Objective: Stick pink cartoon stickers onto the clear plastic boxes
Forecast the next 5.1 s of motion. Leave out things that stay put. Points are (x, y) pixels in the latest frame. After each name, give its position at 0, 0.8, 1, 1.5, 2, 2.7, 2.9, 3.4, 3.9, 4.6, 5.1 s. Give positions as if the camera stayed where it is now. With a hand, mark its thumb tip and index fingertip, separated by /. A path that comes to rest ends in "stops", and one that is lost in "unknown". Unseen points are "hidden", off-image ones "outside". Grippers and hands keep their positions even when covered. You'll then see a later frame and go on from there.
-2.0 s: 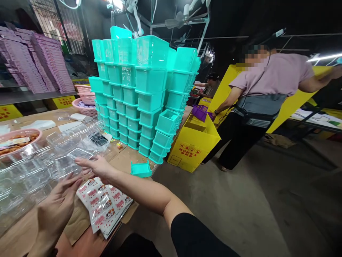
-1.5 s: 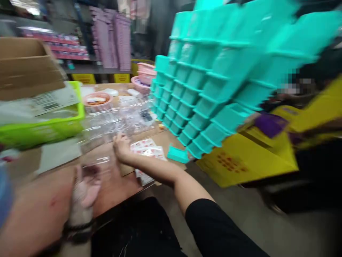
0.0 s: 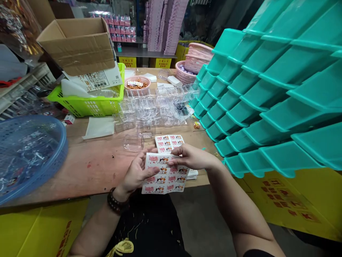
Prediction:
clear plastic box: (134, 142) (134, 142) (134, 142) (132, 141) (131, 146) (134, 148) (134, 148) (133, 147) (132, 149) hidden hidden
pink cartoon sticker sheet: (165, 173) (166, 165) (165, 163) (171, 165) stops
pink cartoon sticker: hidden hidden hidden (169, 153) (177, 150) (136, 150) (135, 150) (138, 150) (137, 151) hidden hidden
left hand: (154, 162)/(150, 149) (163, 160)/(163, 161) (166, 155)/(168, 159) (125, 132)/(138, 139) (124, 146)/(130, 142) (129, 150)/(134, 145) (129, 151)/(133, 145) (129, 150)/(134, 145) (132, 148)/(133, 148) (52, 147)/(53, 147) (62, 151)/(56, 140)
right hand: (168, 164)/(175, 168) (168, 151)/(167, 154) (170, 161)/(167, 160) (174, 155)/(176, 154) (179, 155)/(183, 156) (138, 147)/(147, 148) (138, 148)/(148, 148) (137, 148)/(148, 147) (137, 147)/(147, 148) (149, 142)/(151, 141) (177, 144)/(175, 139)

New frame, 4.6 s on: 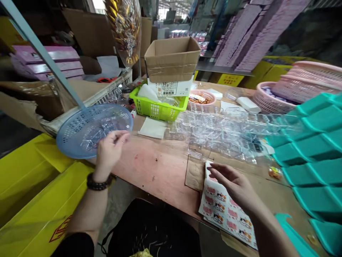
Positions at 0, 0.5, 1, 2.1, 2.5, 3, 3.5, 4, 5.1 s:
clear plastic box: (196, 151) (196, 151) (196, 151) (196, 156) (195, 166) (195, 165) (193, 164) (193, 163) (175, 152)
pink cartoon sticker sheet: (227, 211) (227, 211) (219, 210) (214, 205) stops
pink cartoon sticker: hidden hidden hidden hidden (203, 170) (196, 168) (196, 169) (195, 167) hidden
left hand: (130, 135)/(129, 135) (132, 140)/(131, 130) (231, 200)/(225, 197) (189, 153)/(196, 153) (188, 163)/(197, 159) (185, 164)/(194, 163) (196, 164)/(197, 166) (192, 160)/(193, 162) (170, 150)/(165, 144)
right hand: (211, 169)/(208, 166) (242, 186)/(239, 178) (235, 197)/(235, 198) (248, 191)/(229, 176) (208, 169)/(209, 173) (198, 166)/(202, 170) (196, 165)/(199, 170) (201, 167)/(210, 165) (178, 160)/(182, 146)

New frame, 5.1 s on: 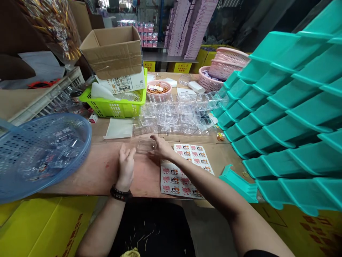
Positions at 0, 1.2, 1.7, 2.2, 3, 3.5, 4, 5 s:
pink cartoon sticker sheet: (181, 180) (181, 180) (193, 186) (182, 194) (176, 197) (163, 199) (160, 211) (158, 236)
left hand: (137, 146)/(132, 141) (147, 153)/(152, 153) (148, 159)/(152, 157) (169, 178)/(165, 172) (165, 180)/(167, 181) (160, 181)/(163, 181) (147, 182)/(147, 188) (156, 165)/(159, 157)
right hand: (149, 152)/(150, 138) (162, 165)/(162, 146) (188, 172)/(191, 170) (180, 187)/(180, 180) (166, 181)/(168, 183) (174, 182)/(167, 182) (171, 161)/(174, 142) (161, 168)/(166, 168)

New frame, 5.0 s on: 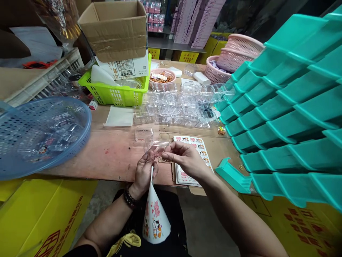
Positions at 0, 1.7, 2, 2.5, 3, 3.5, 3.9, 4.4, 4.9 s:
clear plastic box: (157, 150) (151, 150) (151, 149) (154, 150) (144, 131) stops
pink cartoon sticker sheet: (155, 216) hidden (150, 212) (149, 211) (152, 190) (155, 159) (167, 172) (166, 178) (144, 163)
pink cartoon sticker: (159, 153) (151, 152) (151, 151) (153, 153) hidden hidden hidden hidden hidden
right hand: (161, 154)/(166, 155) (150, 148)/(158, 150) (148, 147)/(157, 151) (153, 158)/(156, 140) (145, 140)/(150, 129) (161, 166)/(166, 168) (168, 165)/(165, 165) (206, 126)/(208, 108) (190, 106)/(215, 101)

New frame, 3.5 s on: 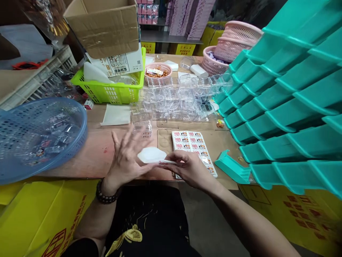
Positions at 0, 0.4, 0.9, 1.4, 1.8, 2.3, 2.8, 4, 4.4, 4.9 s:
clear plastic box: hidden hidden hidden hidden (195, 110) (177, 150) (171, 147) (166, 147) (166, 147) (161, 145)
pink cartoon sticker sheet: (154, 156) (166, 169) (166, 174) (143, 160) (159, 136) (149, 175) (177, 206) (179, 202) (179, 201) (173, 187)
pink cartoon sticker: hidden hidden (204, 114) hidden hidden hidden (180, 150) (166, 151) (167, 151) (161, 148)
left hand: (156, 160)/(152, 142) (163, 164)/(162, 165) (154, 164)/(153, 162) (172, 141)/(177, 141) (178, 116)/(182, 117) (178, 143)/(181, 148) (178, 149)/(180, 151) (173, 152)/(173, 156) (175, 156)/(175, 156) (154, 145)/(155, 162)
right hand: (160, 162)/(165, 165) (167, 162)/(164, 161) (203, 120)/(205, 102) (188, 101)/(213, 94) (197, 122)/(229, 93) (198, 144)/(221, 121) (185, 149)/(180, 150) (166, 148)/(168, 137) (165, 149)/(170, 138) (171, 153)/(176, 134)

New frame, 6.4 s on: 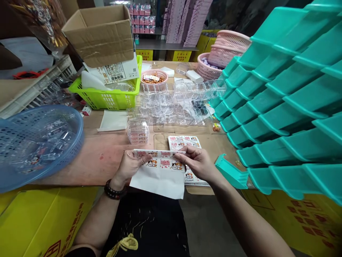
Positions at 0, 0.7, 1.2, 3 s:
pink cartoon sticker sheet: (159, 172) (165, 178) (169, 196) (138, 176)
pink cartoon sticker: hidden hidden (206, 152) (174, 152)
left hand: (152, 156)/(150, 156) (164, 168)/(161, 172) (163, 180)/(161, 177) (149, 151)/(168, 150)
right hand: (174, 155)/(176, 159) (173, 164)/(174, 165) (205, 157)/(204, 143) (177, 150)/(181, 152)

